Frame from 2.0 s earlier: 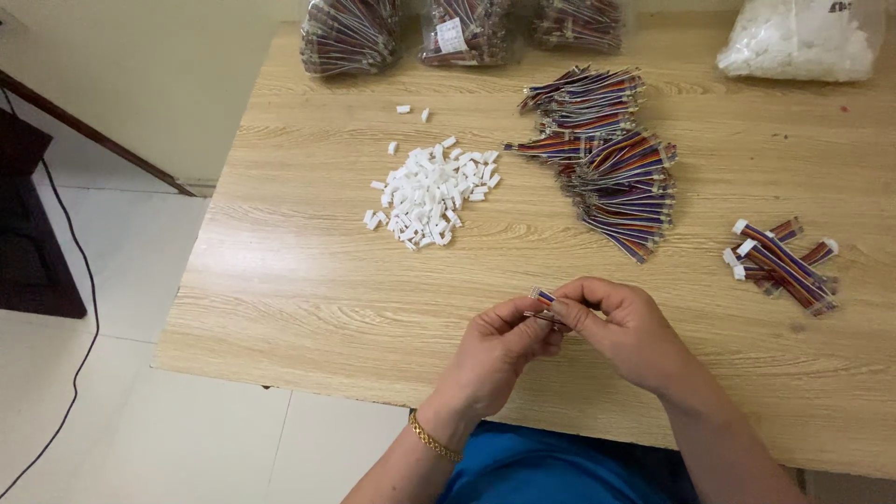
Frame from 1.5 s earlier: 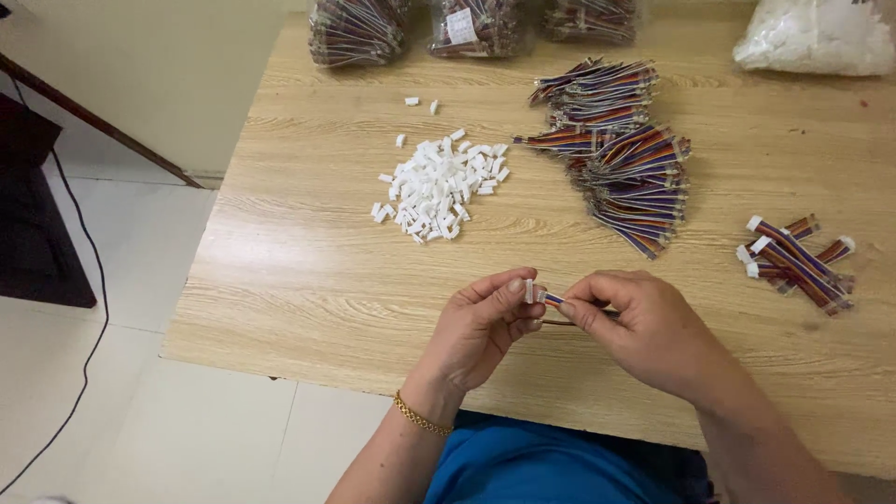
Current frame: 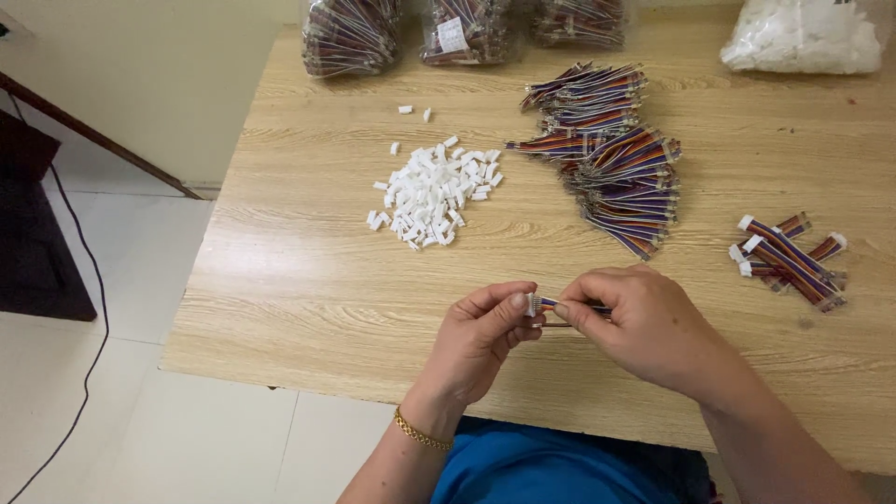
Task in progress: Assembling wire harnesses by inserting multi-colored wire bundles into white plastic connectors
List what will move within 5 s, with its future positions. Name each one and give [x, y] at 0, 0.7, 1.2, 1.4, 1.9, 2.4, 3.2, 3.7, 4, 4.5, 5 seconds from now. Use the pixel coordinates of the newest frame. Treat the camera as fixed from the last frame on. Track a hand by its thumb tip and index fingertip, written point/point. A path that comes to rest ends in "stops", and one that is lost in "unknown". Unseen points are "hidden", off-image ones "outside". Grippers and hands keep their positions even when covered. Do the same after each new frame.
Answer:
left hand: [523, 296]/[531, 286] [529, 302]/[535, 290] [533, 295]/[539, 286] [534, 294]/[540, 284] [537, 294]/[543, 286] [540, 296]/[546, 288] [533, 289]/[544, 285] [535, 293]/[546, 290] stops
right hand: [562, 307]/[575, 320] [564, 308]/[574, 321] [566, 304]/[576, 317] [565, 298]/[575, 311] [570, 296]/[566, 306] [567, 296]/[568, 304] [563, 303]/[562, 307] [562, 300]/[557, 304] [570, 297]/[567, 302] [566, 288]/[562, 297] [564, 296]/[576, 307]

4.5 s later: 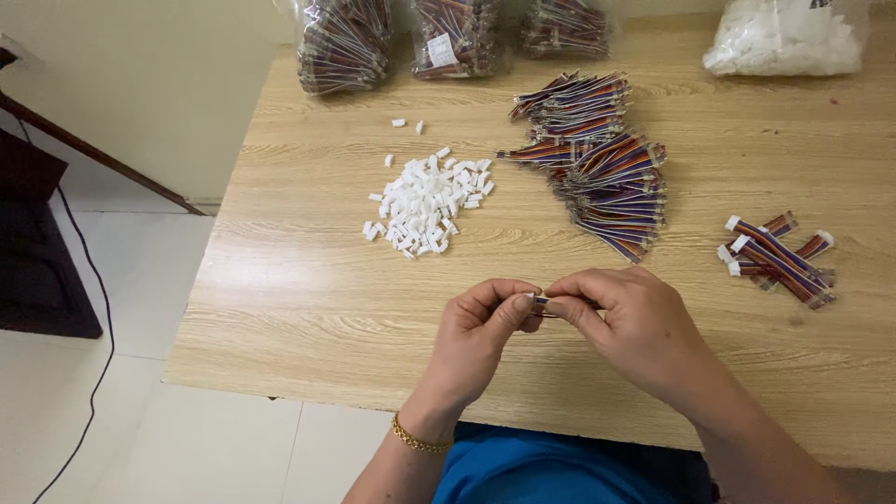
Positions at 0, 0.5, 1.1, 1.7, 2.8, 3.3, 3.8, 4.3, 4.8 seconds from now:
multi-colored ribbon wire bundle: [547, 302] [547, 301] [551, 289] [551, 285] [568, 287] [571, 286] [542, 286] [548, 288] [552, 298]
white plastic connector: [535, 298] [535, 297] [539, 282] [535, 279] [527, 273] [528, 271] [521, 282] [532, 281] [536, 292]
left hand: [527, 296]/[536, 291] [531, 297]/[540, 290] [533, 278]/[537, 271] [550, 295]/[547, 297] [529, 288]/[538, 295] [526, 291]/[533, 299] [535, 297]/[538, 297] [537, 301]/[538, 301] [532, 294]/[536, 283]
right hand: [554, 291]/[551, 300] [553, 299]/[566, 309] [554, 277]/[559, 295] [555, 274]/[559, 290] [568, 299]/[557, 266] [570, 299]/[561, 263] [544, 295]/[548, 299] [550, 293]/[549, 302] [549, 305]/[556, 313]

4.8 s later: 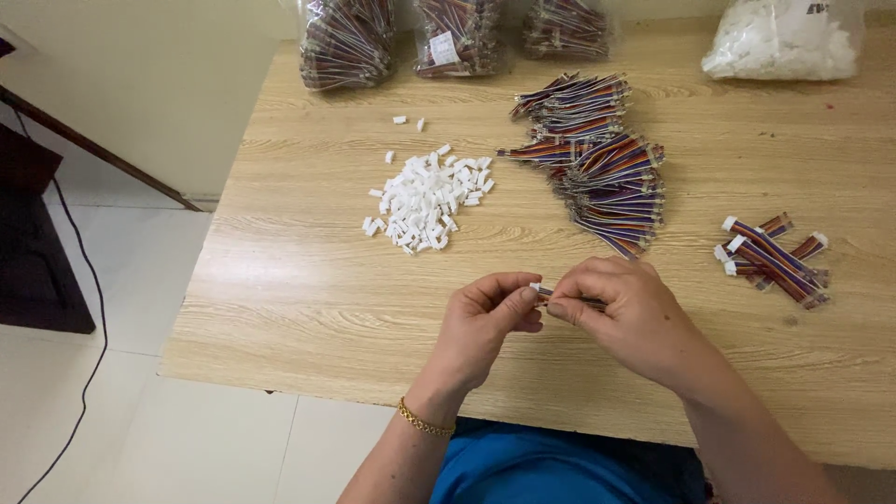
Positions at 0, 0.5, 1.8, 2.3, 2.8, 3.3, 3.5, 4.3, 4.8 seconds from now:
multi-colored ribbon wire bundle: [552, 294] [545, 283] [547, 283] [547, 281] [539, 289] [546, 314] [546, 311] [550, 319] [550, 319]
white plastic connector: [536, 288] [523, 284] [529, 282] [532, 280] [520, 287] [515, 294] [513, 297] [503, 311] hidden
multi-colored ribbon wire bundle: hidden hidden hidden hidden hidden hidden hidden [627, 139] [566, 257]
left hand: [531, 290]/[535, 280] [518, 285]/[525, 274] [526, 286]/[531, 273] [529, 284]/[532, 272] [520, 294]/[523, 283] [505, 301]/[505, 288] [509, 296]/[514, 283] [504, 258]/[502, 237] [560, 276]/[562, 269]
right hand: [549, 301]/[555, 308] [549, 304]/[554, 303] [551, 288]/[558, 293] [548, 290]/[560, 296] [543, 305]/[539, 302] [653, 147]/[651, 144] [634, 130]/[637, 130] [676, 116]/[675, 113] [581, 235]/[582, 220]

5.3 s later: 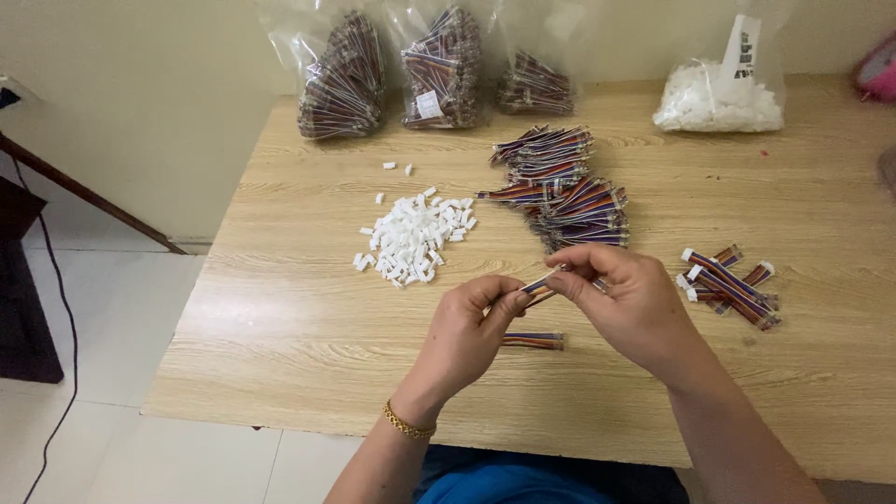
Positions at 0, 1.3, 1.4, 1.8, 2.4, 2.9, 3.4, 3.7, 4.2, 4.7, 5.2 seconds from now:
multi-colored ribbon wire bundle: [539, 283] [529, 320] [529, 321] [523, 318] [526, 307] [523, 303] [525, 309] [524, 313] [529, 316] stops
left hand: [523, 293]/[530, 297] [518, 326]/[518, 329] [518, 325]/[516, 330] [510, 310]/[517, 321] [518, 309]/[521, 306] [517, 307]/[518, 305] [513, 301]/[515, 305] [514, 308]/[515, 310] [429, 283]/[425, 276] [434, 273]/[435, 272] [466, 258]/[466, 255]
right hand: [552, 273]/[550, 259] [538, 319]/[548, 320] [536, 315]/[544, 318] [537, 314]/[534, 320] [533, 310]/[532, 323] [529, 308]/[526, 318] [529, 312]/[533, 325] [530, 317]/[525, 322] [532, 319]/[533, 332] [529, 318]/[528, 332] [536, 322]/[534, 332]

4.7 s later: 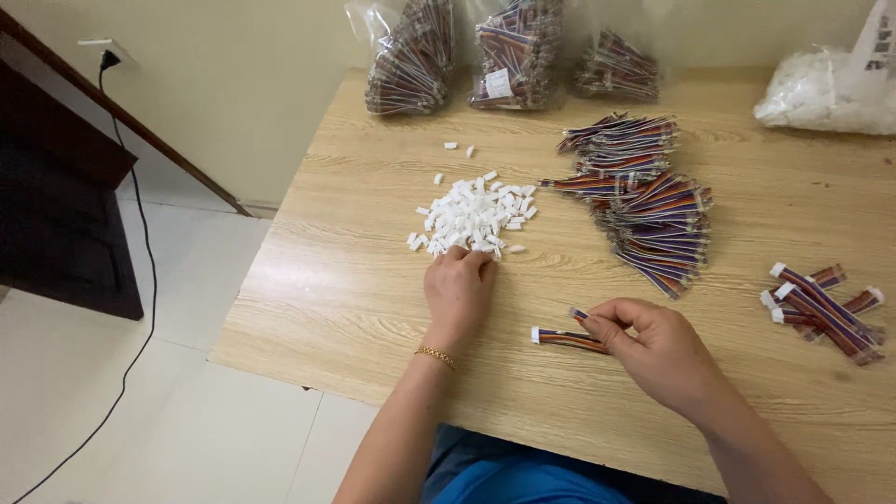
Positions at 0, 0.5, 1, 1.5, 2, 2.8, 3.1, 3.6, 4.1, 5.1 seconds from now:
multi-colored ribbon wire bundle: [584, 318] [590, 320] [587, 333] [571, 338] stops
white plastic connector: hidden hidden [533, 302] [533, 324] [540, 329] [549, 339] [549, 340] [548, 340] [552, 343] [559, 342]
left hand: [489, 262]/[490, 260] [523, 250]/[524, 246] [552, 311]/[547, 294] [532, 330]/[534, 318] [537, 336]/[540, 315] [540, 340]/[550, 319] [539, 340]/[550, 319] [542, 341]/[551, 322] [546, 345]/[553, 327] [553, 347]/[560, 334]
right hand: [588, 321]/[585, 335] [596, 326]/[591, 336] [589, 338]/[587, 348] [575, 346]/[567, 353] [576, 351]/[577, 363] [575, 347]/[576, 362] [573, 349]/[576, 362] [576, 346]/[577, 358] [575, 348]/[581, 360] [576, 345]/[580, 349]

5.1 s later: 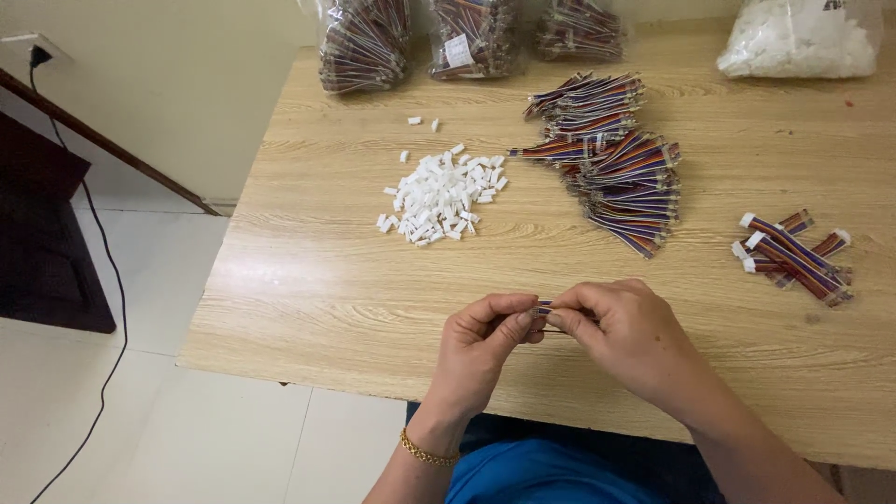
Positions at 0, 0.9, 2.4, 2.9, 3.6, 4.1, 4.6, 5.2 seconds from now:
multi-colored ribbon wire bundle: [547, 308] [550, 307] [547, 306] [551, 310] [555, 306] [567, 288] [559, 281] [542, 285]
white plastic connector: [533, 312] [535, 311] [534, 305] [538, 312] [545, 304] [551, 285] [517, 266] [500, 270]
left hand: [528, 317]/[534, 304] [535, 318]/[540, 305] [537, 312]/[538, 298] [542, 318]/[543, 306] [548, 311]/[549, 298] [548, 308]/[549, 299] [509, 288]/[515, 286] [553, 297]/[555, 308]
right hand: [551, 314]/[556, 317] [555, 314]/[566, 317] [553, 311]/[562, 322] [557, 309]/[567, 323] [568, 303]/[567, 314] [576, 288]/[568, 297] [584, 294]/[576, 305] [571, 300]/[572, 307]

